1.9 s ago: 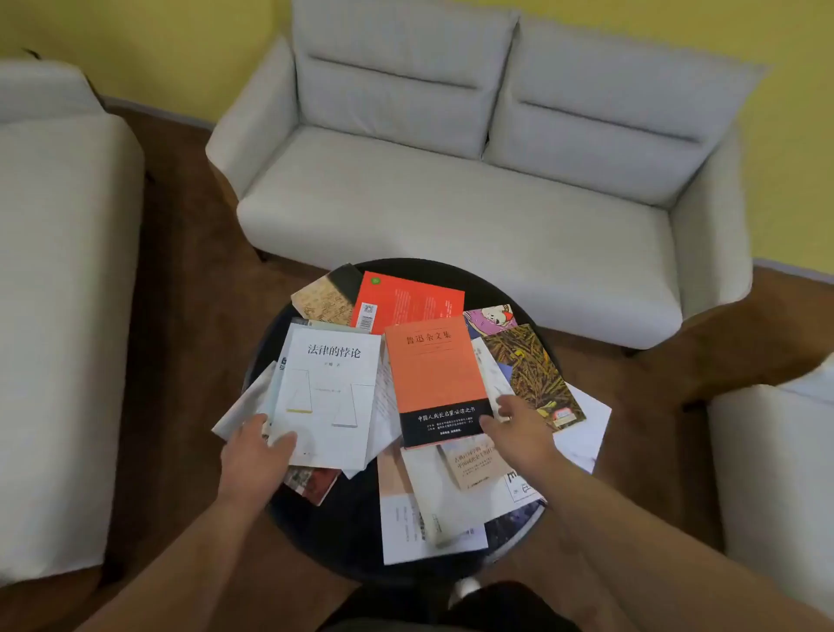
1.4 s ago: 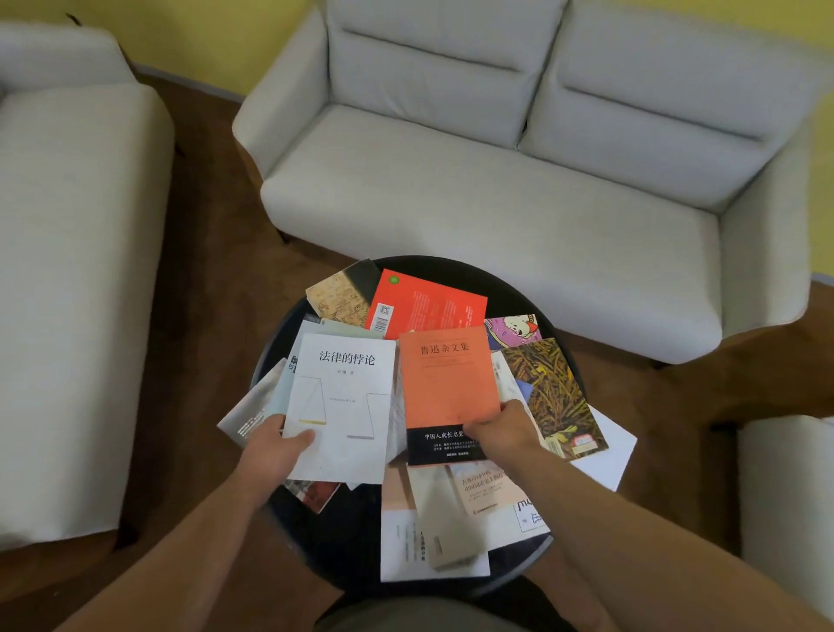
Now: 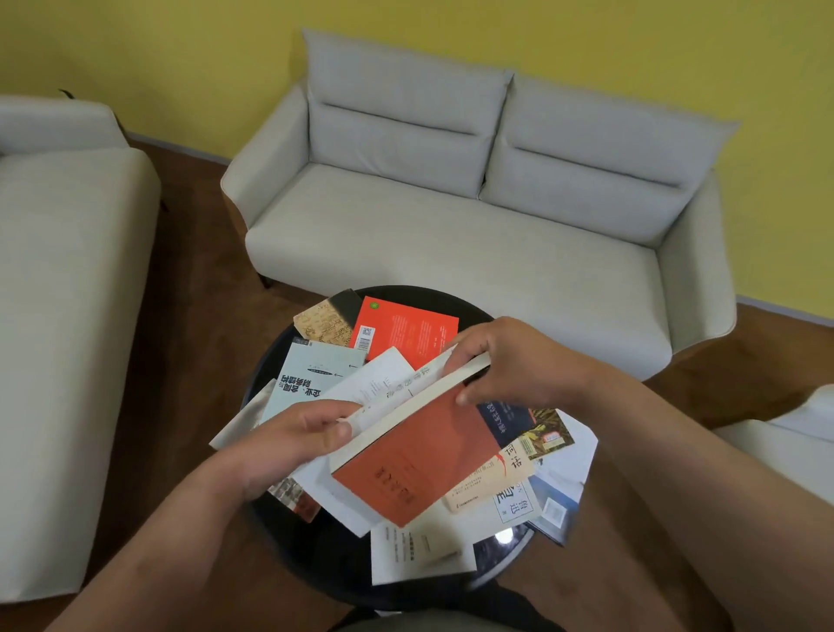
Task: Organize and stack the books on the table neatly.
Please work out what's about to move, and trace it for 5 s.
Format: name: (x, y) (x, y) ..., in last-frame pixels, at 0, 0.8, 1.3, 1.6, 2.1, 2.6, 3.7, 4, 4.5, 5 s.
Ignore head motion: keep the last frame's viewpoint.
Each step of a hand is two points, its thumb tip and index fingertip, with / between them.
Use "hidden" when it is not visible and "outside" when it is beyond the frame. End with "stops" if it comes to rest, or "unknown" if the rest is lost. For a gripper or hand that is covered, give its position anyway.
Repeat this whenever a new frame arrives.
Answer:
white book with scales drawing: (391, 396) (420, 541) (459, 509) (553, 384) (486, 468) hidden hidden hidden hidden hidden
orange book with black band: (427, 443) (426, 435) (530, 487) (554, 465) (545, 454) (478, 448) hidden hidden hidden hidden
book with red koi fish cover: (489, 476) (489, 476) (489, 476) (452, 424) (446, 414) (403, 441) (443, 434) (380, 414) (364, 414) (368, 413)
cream book with boxed title: (463, 519) (463, 519) (463, 519) (463, 519) (463, 519) (463, 519) (463, 519) (463, 519) (460, 496) (494, 463)
left hand: (375, 431)/(388, 420) (394, 416)/(410, 416) (469, 449)/(480, 469) (456, 434)/(438, 441) (428, 402)/(425, 390) (378, 421)/(387, 405) (424, 402)/(414, 391) (366, 385)/(362, 382) (344, 392)/(336, 397) (333, 404)/(323, 409)
right hand: (452, 402)/(436, 386) (462, 411)/(460, 376) (539, 462)/(541, 452) (569, 440)/(574, 435) (570, 421)/(559, 422) (487, 416)/(486, 418) (463, 388)/(449, 398) (482, 419)/(484, 425) (491, 461)/(498, 449) (517, 421)/(497, 406)

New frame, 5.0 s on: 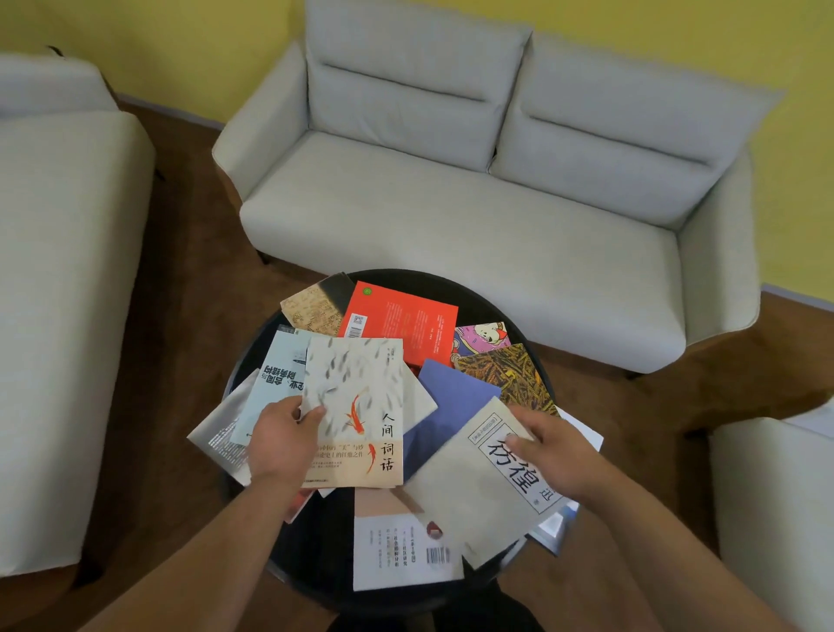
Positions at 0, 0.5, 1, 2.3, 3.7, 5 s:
book with red koi fish cover: (354, 412) (324, 377) (311, 414) hidden hidden hidden
cream book with boxed title: (485, 482) (432, 434) (374, 438) (347, 401) (363, 412) (363, 412)
peach book with white band: (397, 537) (397, 537) (397, 537) (397, 537) (411, 538) (541, 600)
plain violet-blue book: (450, 407) (450, 407) (450, 407) (450, 407) (452, 427) (531, 427)
left hand: (317, 402)/(307, 406) (365, 419)/(373, 397) (323, 386)/(334, 381) (313, 405)/(324, 390) (366, 530)/(377, 536) (443, 434)/(450, 414)
right hand: (515, 433)/(492, 416) (503, 392)/(486, 375) (409, 412)/(407, 397) (377, 406)/(378, 395) (453, 484)/(449, 499) (585, 491)/(566, 461)

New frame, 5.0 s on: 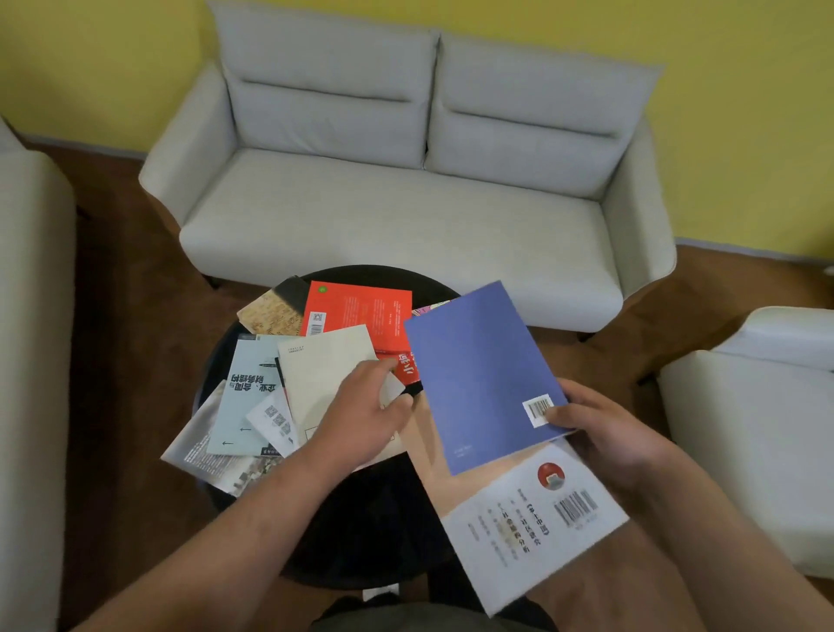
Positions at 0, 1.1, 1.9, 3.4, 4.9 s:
peach book with white band: (508, 502) (307, 407) (330, 409) (364, 472) (439, 597)
plain violet-blue book: (487, 377) (425, 352) (401, 358) (346, 410) (413, 510)
left hand: (409, 394)/(413, 377) (314, 460)/(297, 440) (305, 460)/(309, 479) (309, 389)/(311, 392) (384, 482)/(385, 497)
right hand: (536, 413)/(518, 394) (458, 373)/(453, 365) (440, 404)/(424, 371) (361, 372)/(356, 385) (438, 458)/(430, 474)

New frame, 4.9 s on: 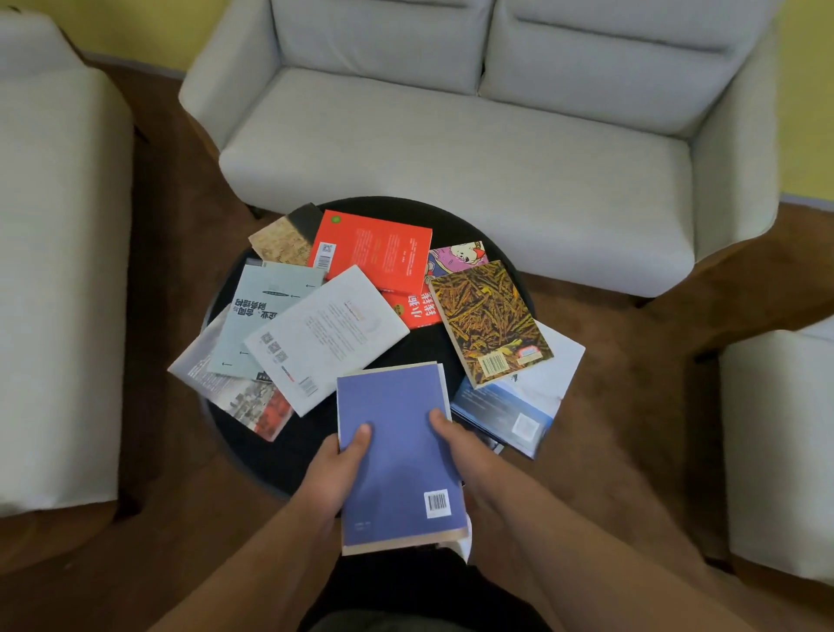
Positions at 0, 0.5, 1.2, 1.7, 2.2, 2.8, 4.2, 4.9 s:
brown and gold patterned book: (489, 323) (489, 323) (482, 327) (518, 343) (489, 392) (402, 401) (397, 456) (397, 456)
left hand: (368, 422)/(371, 437) (388, 413)/(355, 385) (427, 415)/(395, 374) (369, 425)/(354, 419) (367, 421)/(338, 413) (414, 365)/(408, 366) (357, 410)/(360, 400) (367, 415)/(359, 397)
right hand: (425, 406)/(423, 421) (457, 400)/(449, 412) (494, 349)/(512, 347) (559, 346)/(561, 344) (542, 396)/(538, 391) (440, 464)/(422, 399) (425, 413)/(425, 408) (533, 413)/(542, 425)

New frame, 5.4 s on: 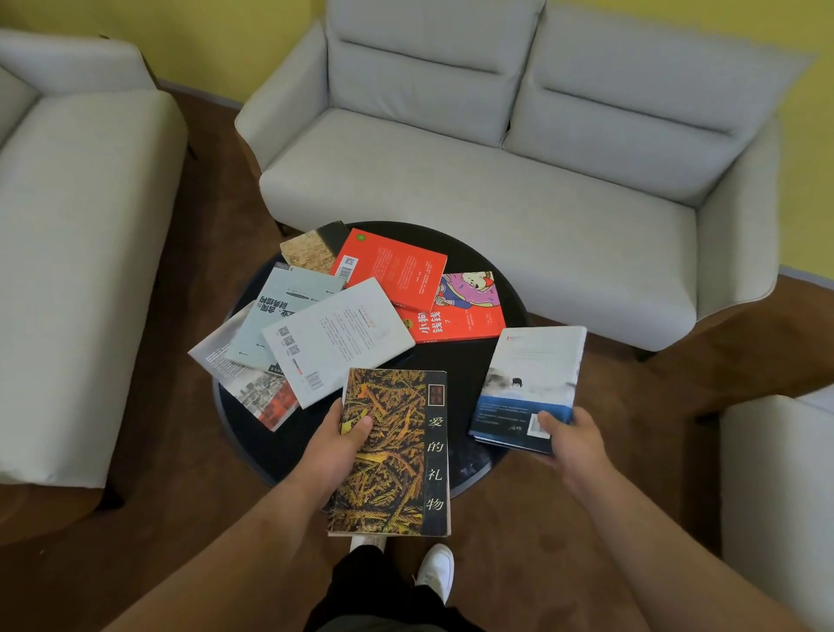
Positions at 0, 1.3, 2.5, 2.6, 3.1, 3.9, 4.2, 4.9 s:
brown and gold patterned book: (392, 451) (390, 533) hidden hidden hidden hidden hidden hidden
white and dark blue book: (528, 390) (408, 443) (437, 427) (444, 407) (444, 401) (451, 408) stops
pale grey book with QR codes: (339, 341) (339, 341) (339, 341) (339, 341) (334, 326) (321, 336) (311, 333) (320, 321)
red book with white dog: (390, 270) (390, 270) (390, 270) (390, 270) (390, 270) (390, 270) (385, 266) (399, 226)
left hand: (368, 410)/(366, 397) (353, 457)/(359, 407) (408, 399)/(419, 409) (419, 385)/(425, 394) (356, 349)/(354, 352) (307, 336)/(303, 329) (295, 331)/(291, 329) (303, 320)/(306, 320)
right hand: (543, 415)/(549, 410) (457, 412)/(455, 404) (482, 390)/(448, 422) (490, 375)/(456, 403) (422, 369)/(428, 331) (411, 291)/(416, 287) (392, 306)/(398, 268) (437, 246)/(430, 225)

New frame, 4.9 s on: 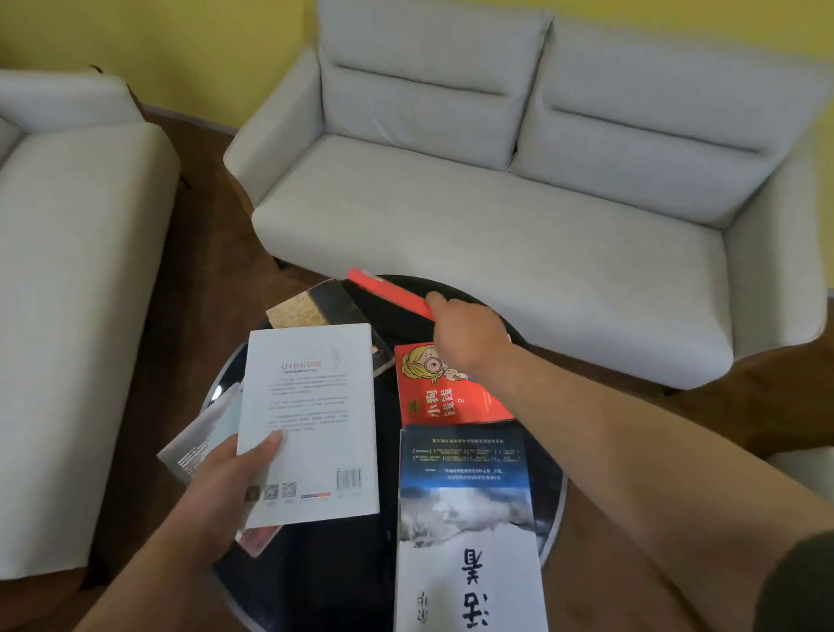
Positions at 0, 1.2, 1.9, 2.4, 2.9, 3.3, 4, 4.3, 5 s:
pale grey book with QR codes: (310, 425) (422, 551) outside outside outside hidden hidden hidden hidden
red book with white dog: (401, 300) (516, 535) (459, 529) (427, 532) (388, 535) stops
light blue book with black title: (229, 424) (229, 424) (229, 424) (229, 424) (229, 424) (229, 424) (276, 411) (277, 410) (273, 416)
red book with cartoon girl: (450, 386) (450, 386) (450, 386) (450, 386) (450, 386) (450, 386) (460, 380) (460, 380) (468, 368)
left hand: (286, 439)/(292, 430) (438, 532)/(434, 498) (392, 507)/(442, 530) unknown
right hand: (448, 326)/(439, 298) (559, 540)/(555, 513) (537, 515)/(490, 534) unknown

